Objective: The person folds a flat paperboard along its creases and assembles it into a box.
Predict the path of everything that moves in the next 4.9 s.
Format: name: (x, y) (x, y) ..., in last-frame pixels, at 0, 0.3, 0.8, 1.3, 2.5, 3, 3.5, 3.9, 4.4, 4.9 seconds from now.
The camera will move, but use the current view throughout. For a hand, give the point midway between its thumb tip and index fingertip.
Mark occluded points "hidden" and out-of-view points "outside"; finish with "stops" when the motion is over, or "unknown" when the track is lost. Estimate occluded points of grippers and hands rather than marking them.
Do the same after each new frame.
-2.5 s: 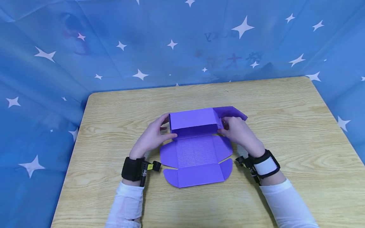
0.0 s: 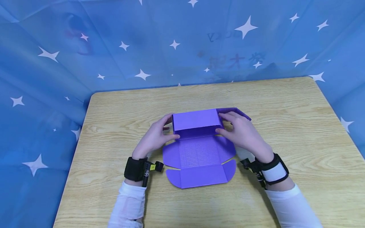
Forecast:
purple paperboard box: (198, 139) (198, 139) (198, 139) (198, 139) (198, 139) (198, 140) (199, 140) (199, 141) (201, 141) (205, 144)
right hand: (217, 122) (220, 117) (229, 115) (230, 126) (224, 134) (221, 135) (217, 128) (212, 128) (215, 128) (222, 124)

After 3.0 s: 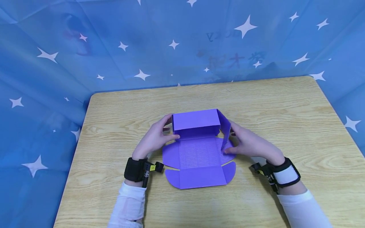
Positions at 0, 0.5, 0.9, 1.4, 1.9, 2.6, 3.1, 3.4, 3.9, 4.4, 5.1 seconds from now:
purple paperboard box: (197, 140) (198, 140) (199, 141) (201, 142) (204, 144) stops
left hand: (177, 125) (178, 125) (179, 125) (182, 127) (185, 129) (187, 130) (188, 130) (189, 130) (189, 131) (187, 130) (185, 129)
right hand: (220, 135) (217, 128) (211, 128) (215, 128) (221, 124) (223, 123) (224, 123) (224, 123) (226, 125) (221, 130) (221, 128)

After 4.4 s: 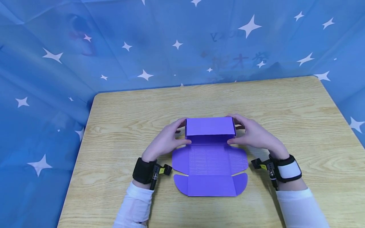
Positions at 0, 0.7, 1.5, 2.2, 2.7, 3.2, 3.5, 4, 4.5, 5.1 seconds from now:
purple paperboard box: (209, 146) (208, 145) (199, 137) (202, 136) (203, 136) (203, 137) (204, 138) (206, 137) (211, 138) (214, 139)
left hand: (190, 130) (188, 129) (177, 122) (181, 122) (180, 131) (179, 107) (189, 106) (183, 115) (181, 126) (190, 120)
right hand: (224, 130) (224, 128) (227, 134) (226, 126) (218, 114) (242, 125) (241, 141) (236, 119) (228, 111) (250, 144)

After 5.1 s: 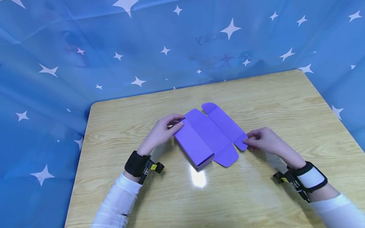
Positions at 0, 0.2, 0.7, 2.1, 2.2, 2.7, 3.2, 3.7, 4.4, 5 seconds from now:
purple paperboard box: (206, 136) (205, 134) (203, 130) (203, 131) (203, 131) (201, 127) (196, 119) (194, 118) (192, 118) (191, 117)
left hand: (183, 120) (181, 123) (181, 134) (171, 125) (171, 126) (167, 118) (162, 112) (160, 111) (159, 111) (166, 112)
right hand: (242, 139) (239, 132) (222, 105) (224, 121) (224, 120) (224, 113) (222, 105) (221, 105) (219, 106) (216, 105)

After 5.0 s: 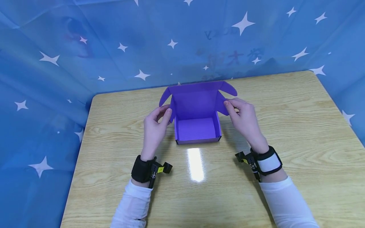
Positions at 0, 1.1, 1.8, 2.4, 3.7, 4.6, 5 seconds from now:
left hand: (170, 109) (173, 109) (173, 112) (174, 113) (177, 110) (184, 118) (187, 122)
right hand: (223, 104) (217, 106) (217, 110) (216, 112) (216, 104) (211, 117) (209, 121)

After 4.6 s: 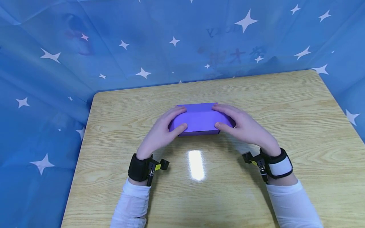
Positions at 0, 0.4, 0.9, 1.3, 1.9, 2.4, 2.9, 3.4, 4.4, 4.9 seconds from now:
purple paperboard box: (198, 119) (199, 120) (199, 122) (199, 123) (199, 122) (203, 126) (203, 123) (203, 123) (200, 124) (198, 125)
left hand: (186, 117) (188, 120) (191, 125) (191, 127) (191, 128) (193, 131) (192, 130) (193, 131) (188, 123) (186, 122)
right hand: (213, 116) (211, 119) (209, 125) (208, 127) (208, 128) (212, 125) (212, 125) (212, 124) (214, 117) (213, 121)

